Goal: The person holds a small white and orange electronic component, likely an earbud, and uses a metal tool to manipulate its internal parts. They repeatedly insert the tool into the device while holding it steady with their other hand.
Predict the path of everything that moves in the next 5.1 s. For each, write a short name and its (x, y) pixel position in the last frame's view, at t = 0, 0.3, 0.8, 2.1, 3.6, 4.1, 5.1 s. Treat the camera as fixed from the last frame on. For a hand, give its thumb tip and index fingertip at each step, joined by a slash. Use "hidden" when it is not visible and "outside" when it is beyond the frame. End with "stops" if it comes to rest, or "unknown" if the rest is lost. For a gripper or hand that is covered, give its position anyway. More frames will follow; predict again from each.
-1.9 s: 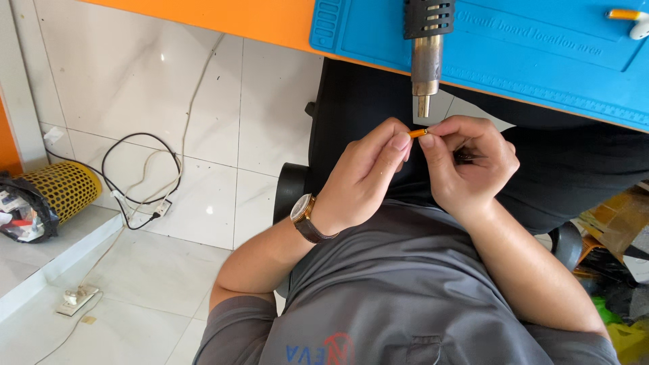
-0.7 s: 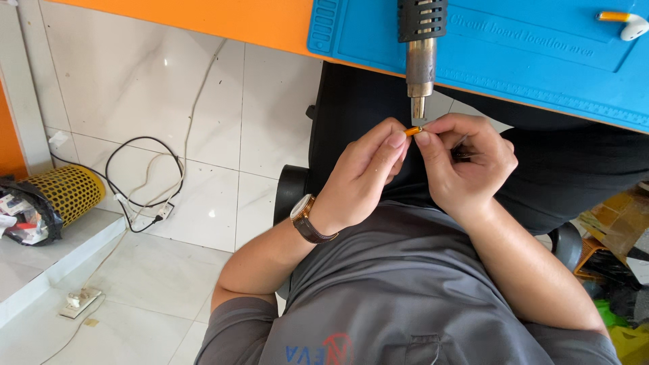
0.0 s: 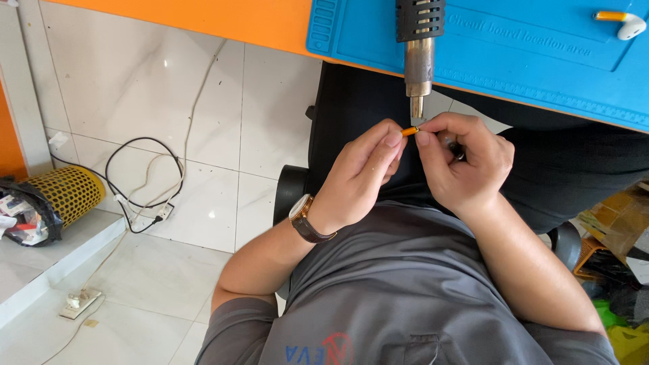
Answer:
white earbud with orange stem: (409, 132) (409, 130) (411, 129) (458, 215) (456, 214) (449, 197) (407, 143)
metal tweezers: (456, 150) (458, 149) (461, 150) (501, 212) (514, 215) (508, 200) (509, 180)
left hand: (394, 136)/(402, 161) (395, 137)/(403, 161) (397, 135)/(404, 161) (456, 212)/(428, 234) (450, 208)/(427, 234) (443, 192)/(454, 224) (399, 141)/(416, 166)
right hand: (423, 127)/(428, 125) (425, 124)/(430, 122) (427, 124)/(434, 121) (474, 206)/(474, 203) (473, 210)/(457, 203) (471, 193)/(450, 187) (491, 172)/(465, 141)

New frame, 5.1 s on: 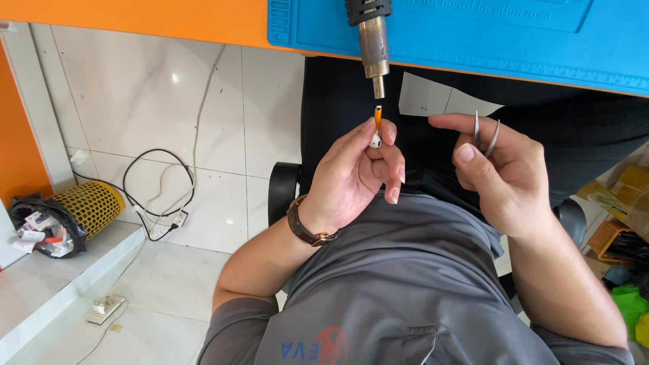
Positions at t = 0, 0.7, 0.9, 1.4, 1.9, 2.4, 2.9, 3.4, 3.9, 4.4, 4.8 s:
white earbud with orange stem: (377, 124) (387, 133) (415, 172) (484, 245) (486, 237) (488, 234) (489, 234) (490, 235) stops
metal tweezers: (483, 152) (500, 153) (583, 183) outside (581, 313) (587, 306) (598, 300) (596, 300) (604, 291) (629, 275) (630, 270)
left hand: (370, 122)/(389, 146) (380, 133)/(402, 157) (405, 176)/(429, 190) (472, 247)/(504, 259) (477, 237)/(512, 247) (477, 237)/(511, 241) (480, 234)/(518, 243) (482, 232)/(517, 251) (481, 237)/(512, 257) stops
right hand: (463, 146)/(439, 117) (514, 150)/(495, 94) (593, 191)/(597, 193) outside/(589, 281) (570, 306)/(552, 257) (543, 290)/(600, 290) (566, 272)/(598, 284) (550, 279)/(599, 287) (594, 309)/(612, 288) (643, 286)/(620, 263) (648, 280)/(617, 257)

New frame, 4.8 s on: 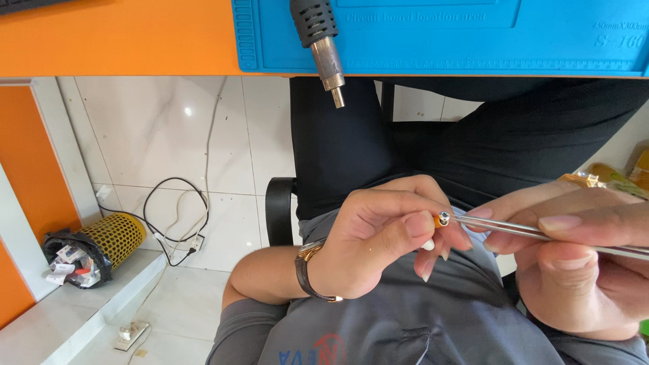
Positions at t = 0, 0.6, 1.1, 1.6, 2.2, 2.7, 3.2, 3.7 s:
white earbud with orange stem: (437, 223) (442, 202) (431, 225) (428, 224) (415, 223) (424, 235) (425, 236) (432, 237)
metal tweezers: (563, 238) (566, 250) (543, 293) (539, 299) (554, 297) (525, 306) (517, 306) (522, 302)
left hand: (428, 221)/(463, 237) (433, 245)/(438, 173) (434, 228)/(429, 218) (427, 229)/(425, 218) (416, 228)/(417, 217) (427, 246)/(430, 228) (430, 248)/(433, 228) (426, 234)/(434, 227)
right hand: (577, 246)/(553, 228) (571, 259)/(554, 246) (490, 293)/(508, 267) (485, 305)/(512, 268) (520, 288)/(480, 247) (490, 318)/(508, 292) (483, 311)/(506, 292) (480, 306)/(507, 283)

